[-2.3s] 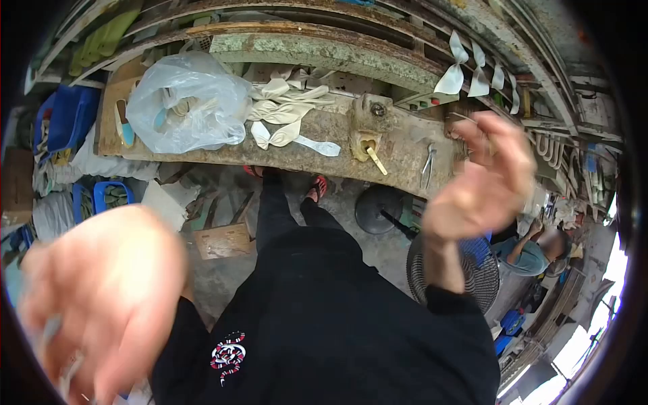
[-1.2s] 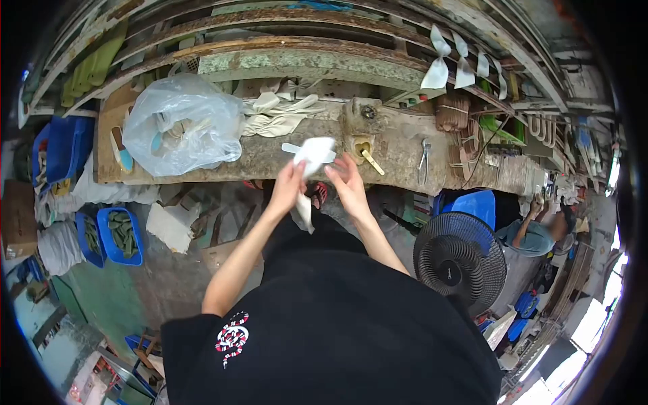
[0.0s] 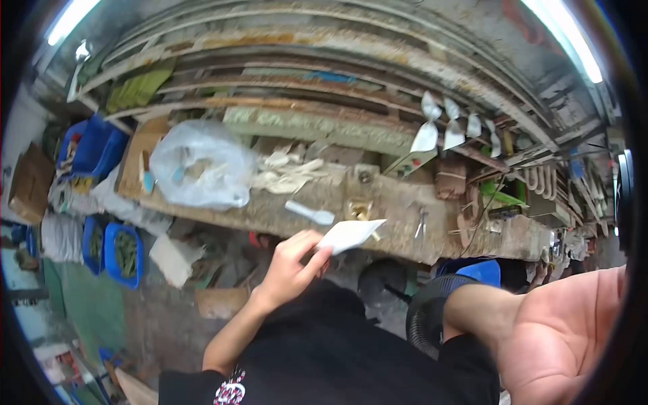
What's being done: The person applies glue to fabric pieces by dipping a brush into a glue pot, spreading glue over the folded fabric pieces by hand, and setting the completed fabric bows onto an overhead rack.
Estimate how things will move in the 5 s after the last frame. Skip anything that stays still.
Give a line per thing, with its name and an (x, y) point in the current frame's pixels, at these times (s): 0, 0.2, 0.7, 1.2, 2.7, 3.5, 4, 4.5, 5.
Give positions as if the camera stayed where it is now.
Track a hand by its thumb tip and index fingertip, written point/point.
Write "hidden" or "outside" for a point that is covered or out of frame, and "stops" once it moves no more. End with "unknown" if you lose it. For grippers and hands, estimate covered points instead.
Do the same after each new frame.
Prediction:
white fabric bow: (342, 238) (338, 243) (351, 253) (358, 251) (334, 249) (300, 235) (301, 243) (305, 243) (313, 239)
glue brush with cream handle and black bristles: (369, 227) (369, 227) (369, 227) (369, 227) (369, 227) (363, 226) (363, 218) (354, 224) (358, 223)
left hand: (330, 248)/(326, 249) (327, 254)/(324, 255) (339, 262)/(336, 261) (345, 261)/(341, 260) (334, 252)/(337, 250) (295, 234)/(296, 234) (300, 251)/(300, 240) (301, 246)/(302, 247) (305, 241)/(307, 243)
right hand: (551, 368)/(597, 316) (562, 351)/(602, 300) (573, 292)/(599, 218) (580, 301)/(602, 246) (362, 226)/(350, 226) (366, 236)/(370, 235) (366, 226)/(371, 224) (361, 232)/(362, 232) (361, 231)/(360, 232)

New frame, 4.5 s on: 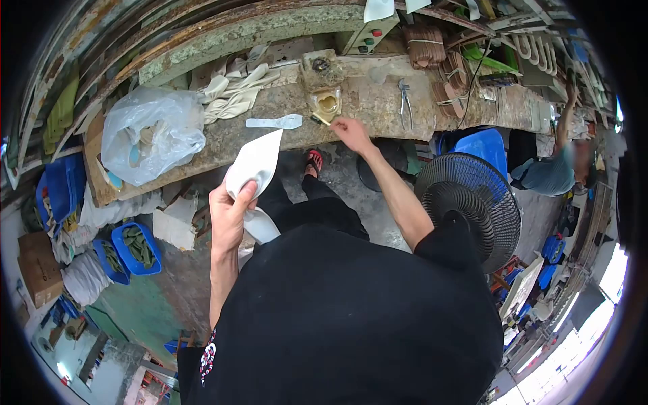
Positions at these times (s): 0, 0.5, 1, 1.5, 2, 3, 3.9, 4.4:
white fabric bow: (250, 182) (253, 176) (245, 170) (279, 151) (270, 149) (242, 157) (224, 178) (212, 190)
glue brush with cream handle and black bristles: (323, 120) (328, 117) (360, 104) (318, 107) (305, 117) (266, 128) (263, 90) (265, 95)
left hand: (253, 182)/(256, 181) (254, 175)/(259, 176) (240, 164)/(247, 159) (280, 158)/(284, 152) (272, 152)/(274, 152) (244, 167)/(250, 153) (224, 161)/(234, 148) (206, 168)/(214, 154)
right hand: (335, 126)/(336, 125) (334, 125)/(334, 125) (368, 103)/(349, 106) (347, 121)/(332, 108) (337, 125)/(326, 111) (308, 126)/(293, 110) (297, 100)/(291, 89) (294, 105)/(286, 90)

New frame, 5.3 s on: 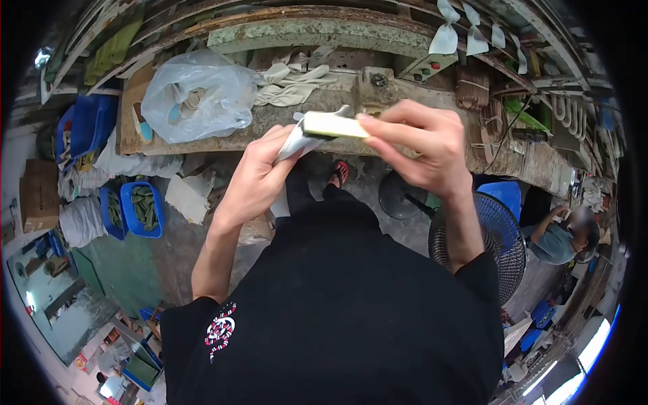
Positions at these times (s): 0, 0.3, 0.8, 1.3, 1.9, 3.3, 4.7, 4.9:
white fabric bow: (294, 145) (301, 150) (315, 137) (282, 156) (270, 138) (328, 99) (335, 111) (335, 105)
glue brush with cream handle and black bristles: (341, 127) (345, 128) (361, 103) (371, 95) (384, 103) (378, 83) (366, 103) (370, 105)
left hand: (298, 152)/(306, 135) (305, 157)/(321, 142) (309, 151)/(323, 137) (285, 133)/(293, 127) (250, 122)/(271, 105) (320, 86)/(323, 88) (320, 111)/(332, 98) (319, 107)/(328, 90)
right hand: (374, 135)/(362, 119) (379, 131)/(368, 120) (393, 116)/(385, 101) (390, 118)/(388, 104) (390, 109)/(373, 106) (348, 104)/(364, 100) (384, 121)/(378, 109) (387, 126)/(384, 111)

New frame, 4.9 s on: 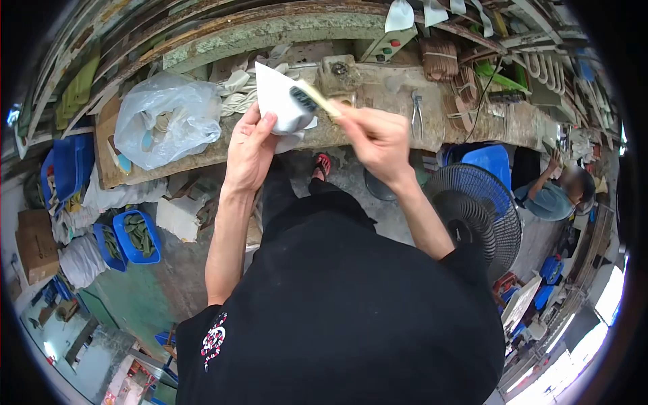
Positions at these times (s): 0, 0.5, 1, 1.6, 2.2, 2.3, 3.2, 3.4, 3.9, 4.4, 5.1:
white fabric bow: (286, 107) (289, 108) (301, 118) (269, 112) (279, 111) (282, 108) (297, 120) (289, 121) (265, 115) (304, 126) (325, 82)
glue brush with cream handle and black bristles: (319, 100) (328, 94) (327, 83) (336, 82) (334, 77) (353, 62) (311, 84) (306, 97) (308, 108) (320, 86) (422, 108)
left hand: (269, 113)/(277, 93) (278, 113)/(280, 89) (289, 130)/(290, 102) (246, 120)/(256, 90) (259, 122)/(261, 89) (262, 121)/(264, 90) (279, 134)/(287, 106) (269, 134)/(277, 103) (240, 127)/(249, 95) (290, 141)/(286, 101) (328, 54)/(332, 40)
right hand: (341, 119)/(335, 104) (347, 111)/(340, 100) (348, 98)/(348, 92) (357, 110)/(351, 89) (353, 98)/(348, 84) (357, 94)/(352, 76) (343, 90)/(333, 74) (344, 109)/(335, 94) (337, 126)/(328, 108) (346, 100)/(336, 83) (427, 118)/(416, 125)

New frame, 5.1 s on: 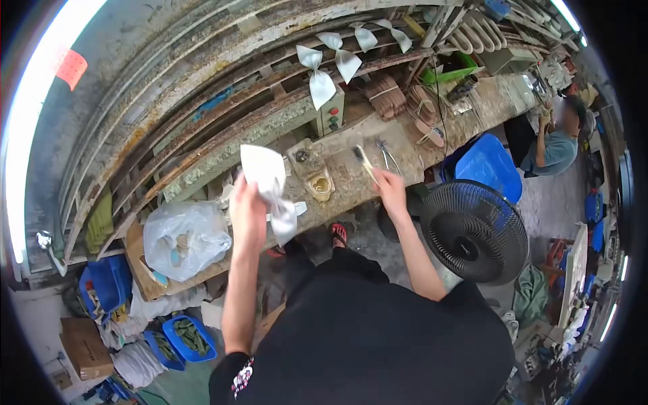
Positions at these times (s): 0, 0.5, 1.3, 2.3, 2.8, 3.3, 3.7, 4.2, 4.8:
white fabric bow: (271, 192) (228, 172) stops
glue brush with cream handle and black bristles: (368, 165) (401, 211) (371, 233) (295, 167) (324, 192) (322, 191) (324, 196) (323, 196) (280, 186)
white fabric bow: hidden hidden (259, 176) (279, 212) (261, 234) (257, 233) (251, 232) (246, 227) (264, 226)
left hand: (255, 180)/(258, 163) (233, 94)/(233, 94) (257, 159)/(242, 154) (262, 202)/(280, 198) (257, 226)/(262, 221) (250, 236)/(258, 232) (242, 235)/(249, 228) (235, 226)/(241, 215) (257, 227)/(267, 214)
right hand: (375, 171)/(370, 181) (407, 215)/(399, 226) (371, 236)/(365, 237) (283, 184)/(291, 180) (333, 198)/(339, 197) (328, 196)/(334, 192) (330, 200)/(334, 201) (327, 192)/(320, 205) (298, 195)/(286, 182)

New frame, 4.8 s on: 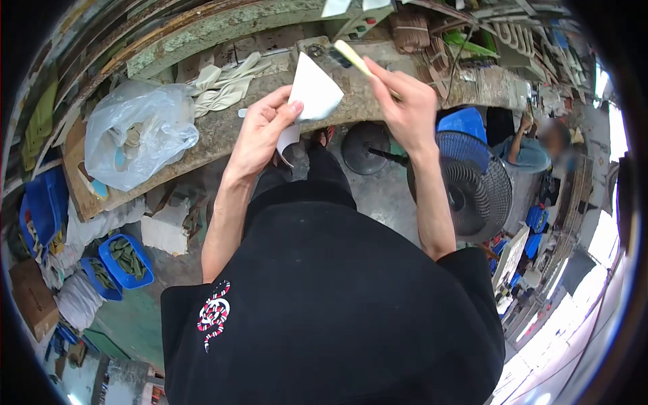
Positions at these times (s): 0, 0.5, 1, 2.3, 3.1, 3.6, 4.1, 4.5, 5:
glue brush with cream handle and black bristles: (355, 60) (336, 52) (322, 74) (327, 54) (350, 39) (352, 51) (373, 32) (326, 79) (306, 39)
white fabric bow: (307, 105) (284, 102) (266, 101) (276, 103) (294, 99) (308, 117) (278, 103) (254, 85) (293, 85)
left hand: (300, 103)/(311, 91) (274, 104)/(284, 88) (245, 101)/(257, 79) (253, 96)/(267, 73) (280, 97)/(285, 72) (292, 125)/(299, 91) (250, 88)/(265, 69) (209, 79)/(220, 65) (283, 77)/(290, 67)
right hand: (375, 78)/(369, 57) (358, 73)/(347, 55) (345, 96)/(335, 80) (355, 71)/(348, 56) (374, 62)/(363, 42) (386, 73)/(369, 47) (382, 48)/(370, 43) (294, 101)/(312, 96) (299, 77)/(309, 68)

